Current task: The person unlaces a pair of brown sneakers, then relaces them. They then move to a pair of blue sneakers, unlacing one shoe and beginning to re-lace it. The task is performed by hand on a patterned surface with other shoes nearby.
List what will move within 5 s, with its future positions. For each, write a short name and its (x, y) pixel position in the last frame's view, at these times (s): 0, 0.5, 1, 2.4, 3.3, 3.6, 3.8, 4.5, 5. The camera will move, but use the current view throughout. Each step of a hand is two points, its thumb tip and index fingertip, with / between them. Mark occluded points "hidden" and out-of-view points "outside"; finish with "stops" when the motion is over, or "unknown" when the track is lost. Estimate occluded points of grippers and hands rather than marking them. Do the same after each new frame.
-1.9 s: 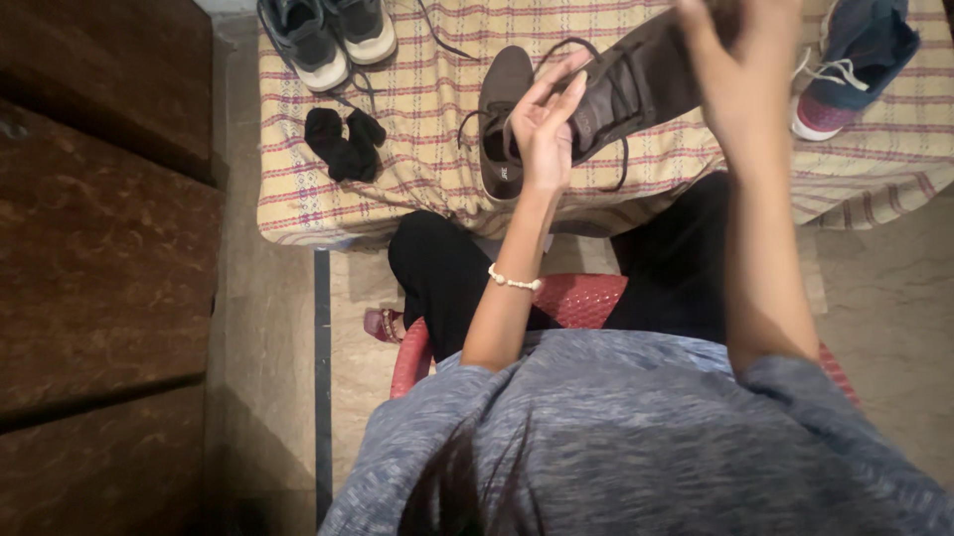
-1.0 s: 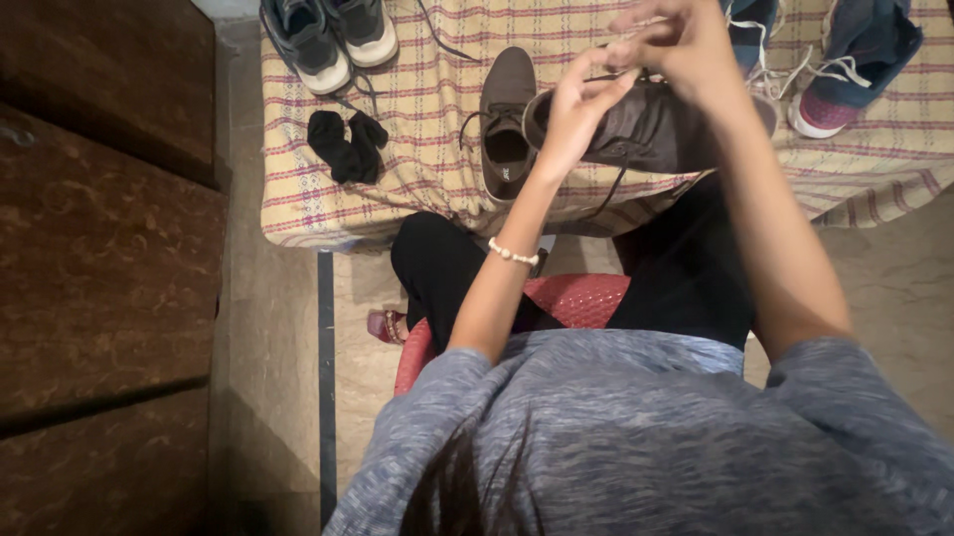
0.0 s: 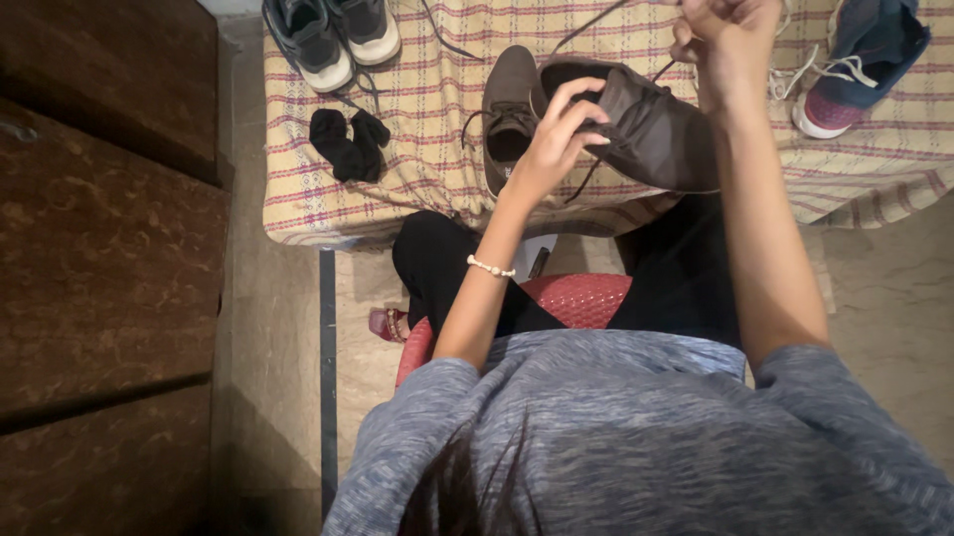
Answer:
brown sneaker: (644, 128) (645, 140) (647, 126) (628, 139) (610, 135) (616, 135) (637, 136) (620, 151) (623, 153)
dark brown shoelace: (668, 65) (656, 59) (641, 60) (613, 94) (616, 102) (631, 91) (646, 80) (629, 167) (639, 184)
left hand: (595, 132)/(605, 119) (601, 100)/(603, 94) (595, 90)/(592, 83) (591, 84)/(582, 88) (587, 96)/(593, 87) (596, 113)/(603, 101) (610, 107)/(615, 92) (602, 138)/(589, 100) (609, 123)/(599, 117)
right hand: outside/(701, 8) (678, 15)/(674, 20) (678, 46)/(644, 37) (607, 82)/(606, 68) (623, 89)/(625, 80) (697, 6)/outside outside (626, 186)/(642, 189) (637, 196)/(640, 202)

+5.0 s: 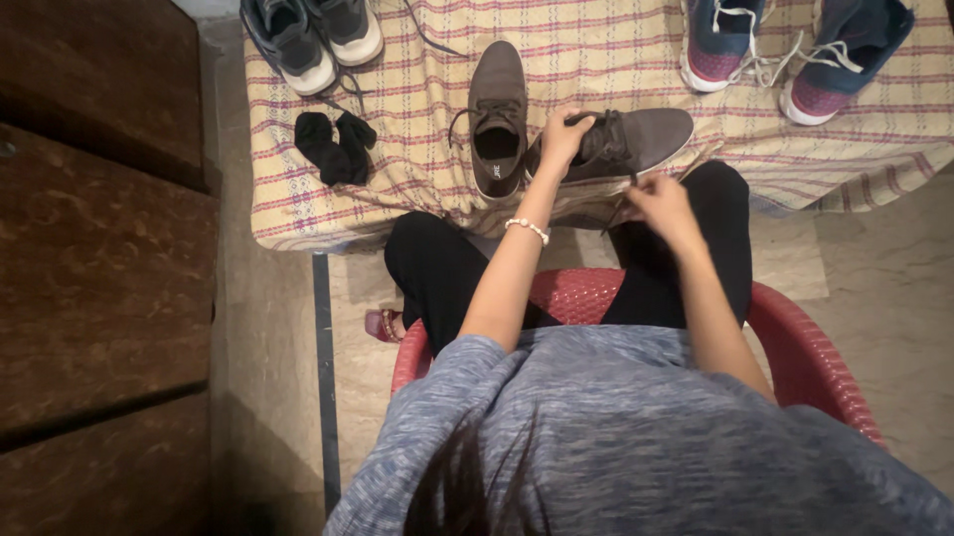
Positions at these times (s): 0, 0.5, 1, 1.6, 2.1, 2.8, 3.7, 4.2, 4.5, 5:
brown sneaker: (611, 144) (614, 144) (616, 142) (617, 125) (629, 73) (620, 52) (620, 56) (618, 83) (634, 89) (591, 123)
dark brown shoelace: (629, 176) (626, 185) (616, 178) (626, 161) (661, 130) (615, 73) (621, 36) (651, 35) (646, 29) (600, 95)
left hand: (596, 115)/(585, 108) (596, 116)/(591, 109) (597, 112)/(594, 110) (600, 106)/(596, 110) (605, 48)/(605, 50) (589, 36)/(591, 33) (608, 51)/(606, 39) (618, 76)/(614, 57) (612, 80)/(613, 58) (565, 108)/(581, 102)
right hand: (627, 188)/(631, 194) (648, 218)/(643, 214) (614, 189)/(623, 181) (647, 160)/(637, 139) (700, 47)/(696, 39) (604, 57)/(616, 57) (627, 30)/(633, 12) outside outside (582, 49)/(590, 60)

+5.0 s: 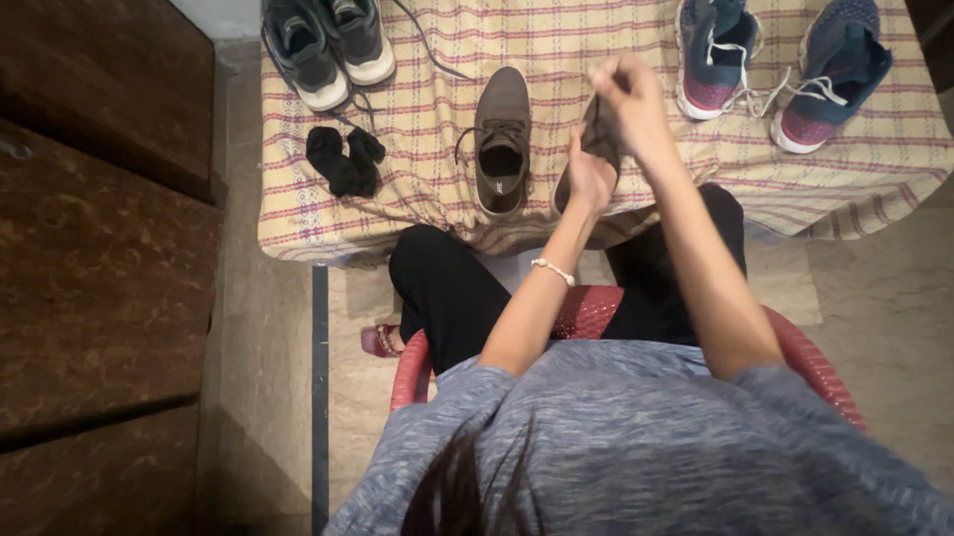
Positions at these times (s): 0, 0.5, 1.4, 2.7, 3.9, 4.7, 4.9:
brown sneaker: (595, 146) (594, 150) (684, 46) (614, 122) (612, 127) stops
brown sneaker: (502, 140) (508, 140) (495, 100) (535, 129) stops
dark brown shoelace: (605, 119) (595, 149) (676, 66) (617, 128) (645, 139) (628, 127) (628, 127)
left hand: (569, 131)/(585, 126) (510, 151)/(503, 152) (489, 117)/(492, 109) (605, 114)/(632, 130) (611, 135)/(614, 136) (508, 104)/(489, 121) (511, 97)/(499, 102)
right hand: (589, 76)/(597, 87) (603, 169)/(595, 172) (721, 53)/(698, 34) (647, 124)/(617, 129) (665, 153)/(673, 149) (544, 146)/(565, 139) (546, 141)/(563, 142)

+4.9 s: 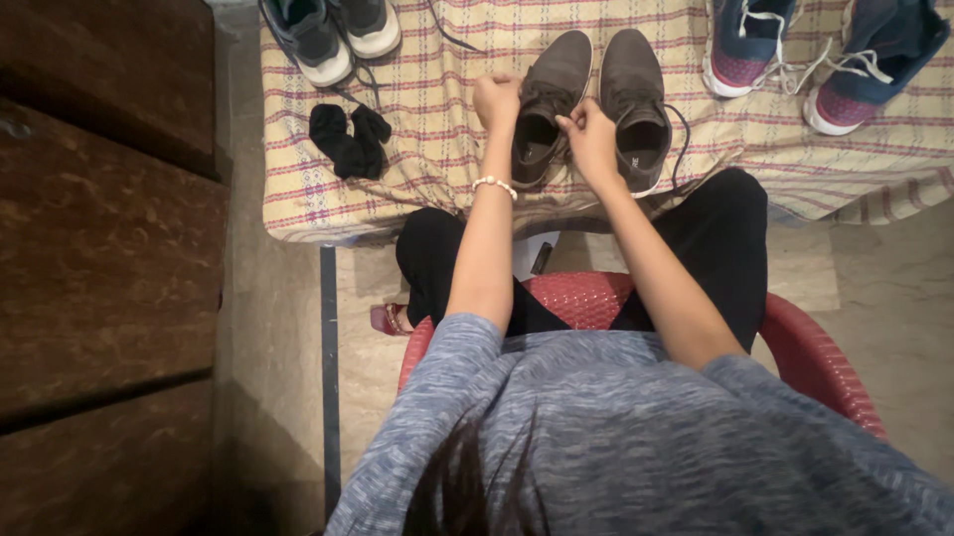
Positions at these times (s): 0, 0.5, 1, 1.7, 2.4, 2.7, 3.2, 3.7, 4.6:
brown sneaker: (635, 107) (635, 107) (628, 100) (622, 38) (611, 62) (610, 78) (613, 95) (608, 136) (608, 136)
brown sneaker: (549, 106) (549, 106) (547, 98) (540, 34) (544, 63) (547, 78) (552, 91) (553, 139) (553, 139)
dark brown shoelace: (645, 104) (645, 104) (630, 102) (622, 38) (611, 81) (610, 93) (612, 104) (598, 134) hidden
left hand: (522, 71)/(509, 76) (512, 72)/(484, 78) (530, 76)/(540, 79) (497, 57)/(532, 21) (532, 86)/(544, 69) (539, 89)/(547, 80) (556, 94)/(567, 97) (515, 60)/(523, 109) (573, 56)/(575, 93)
right hand: (557, 119)/(575, 120) (585, 119)/(594, 120) (663, 69)/(634, 71) (688, 52)/(636, 25) (663, 78)/(618, 53) (663, 78)/(614, 56) (656, 96)/(600, 115) (679, 48)/(654, 113) (660, 29)/(635, 82)

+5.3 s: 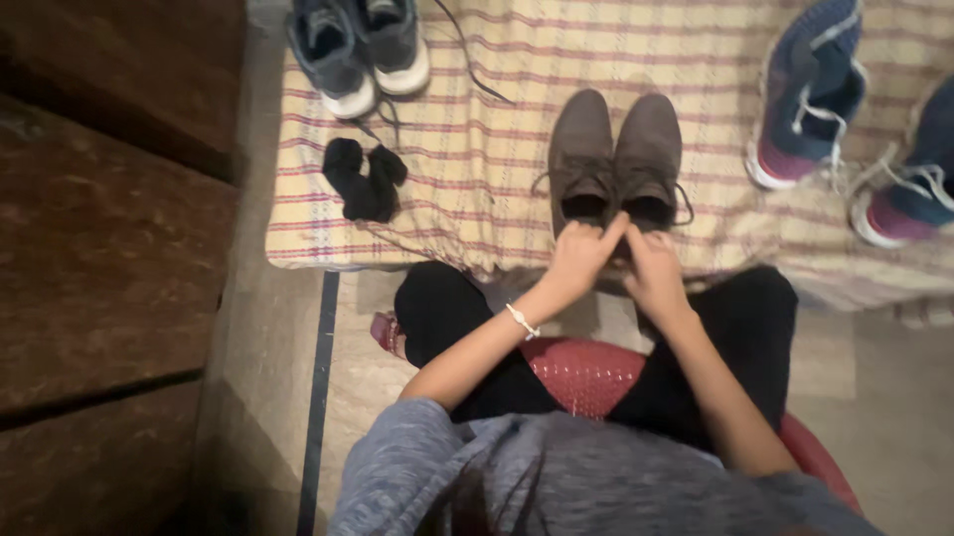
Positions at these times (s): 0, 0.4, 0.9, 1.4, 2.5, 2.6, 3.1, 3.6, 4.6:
brown sneaker: (647, 170) (578, 12) outside outside stops
brown sneaker: (581, 167) (505, 48) outside outside (495, 61) stops
blue and pink sneaker: (806, 95) (806, 95) (806, 95) (806, 95) (655, 69) (608, 82) (626, 135) (577, 127) (562, 145)
blue and pink sneaker: (915, 167) (915, 167) (915, 167) (915, 167) (837, 96) (810, 98) (777, 135) (768, 139) (691, 140)
white shoelace: (903, 179) (903, 179) (903, 179) (903, 179) (768, 160) (741, 168) (714, 199) (697, 204) (646, 207)
dark brown shoelace: (653, 176) (591, 14) outside outside hidden hidden hidden hidden hidden
left hand: (612, 252)/(621, 212) (561, 138)/(578, 90) (535, 45)/(547, 10) (539, 38)/outside (647, 177)/(681, 135) (617, 184)/(642, 144) (603, 206)/(623, 170) (625, 157)/(624, 151) (581, 206)/(565, 197)
right hand: (625, 263)/(623, 225) (607, 142)/(586, 107) (554, 55)/(551, 22) (642, 87)/(685, 34) (762, 172)/(796, 155) (748, 175)/(779, 158) (722, 200)/(747, 183) (710, 208)/(737, 192) (650, 213)/(670, 193)

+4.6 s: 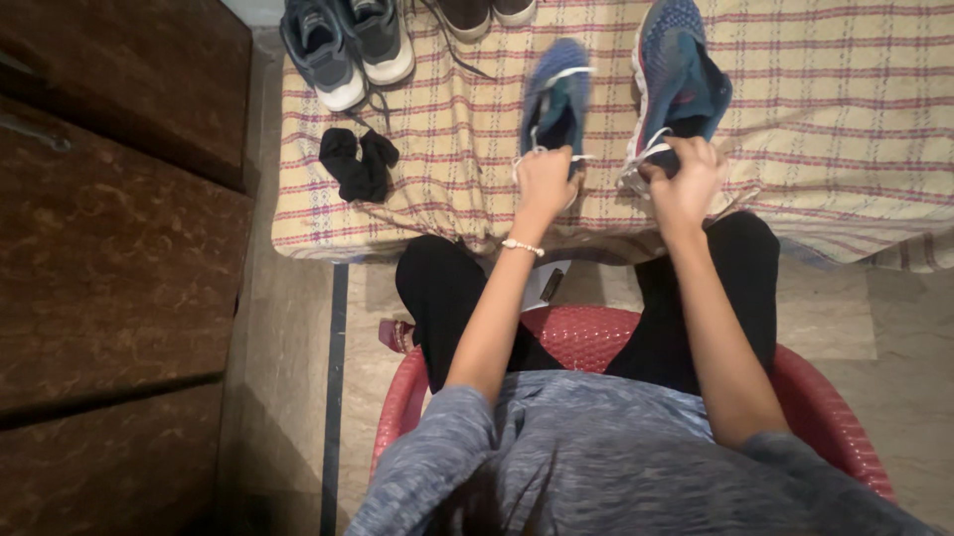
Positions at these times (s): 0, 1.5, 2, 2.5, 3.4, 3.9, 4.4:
blue and pink sneaker: (555, 116) (528, 106) (534, 104) (535, 104) (533, 114) stops
blue and pink sneaker: (678, 89) (653, 98) (662, 95) (663, 96) (630, 127) (639, 125) (642, 125)
white shoelace: (641, 158) (612, 164) (617, 161) (618, 163) (611, 172) (615, 173) (622, 177)
left hand: (579, 174)/(563, 167) (559, 163)/(541, 157) (564, 167)/(544, 160) (562, 167)/(543, 159) (589, 152)/(575, 135) (609, 174)/(602, 174) (618, 170)/(609, 173)
right hand: (646, 168)/(664, 145) (620, 174)/(636, 145) (626, 174)/(640, 143) (625, 176)/(637, 147) (647, 133)/(644, 113) (666, 112)/(674, 99) (630, 179)/(621, 166)

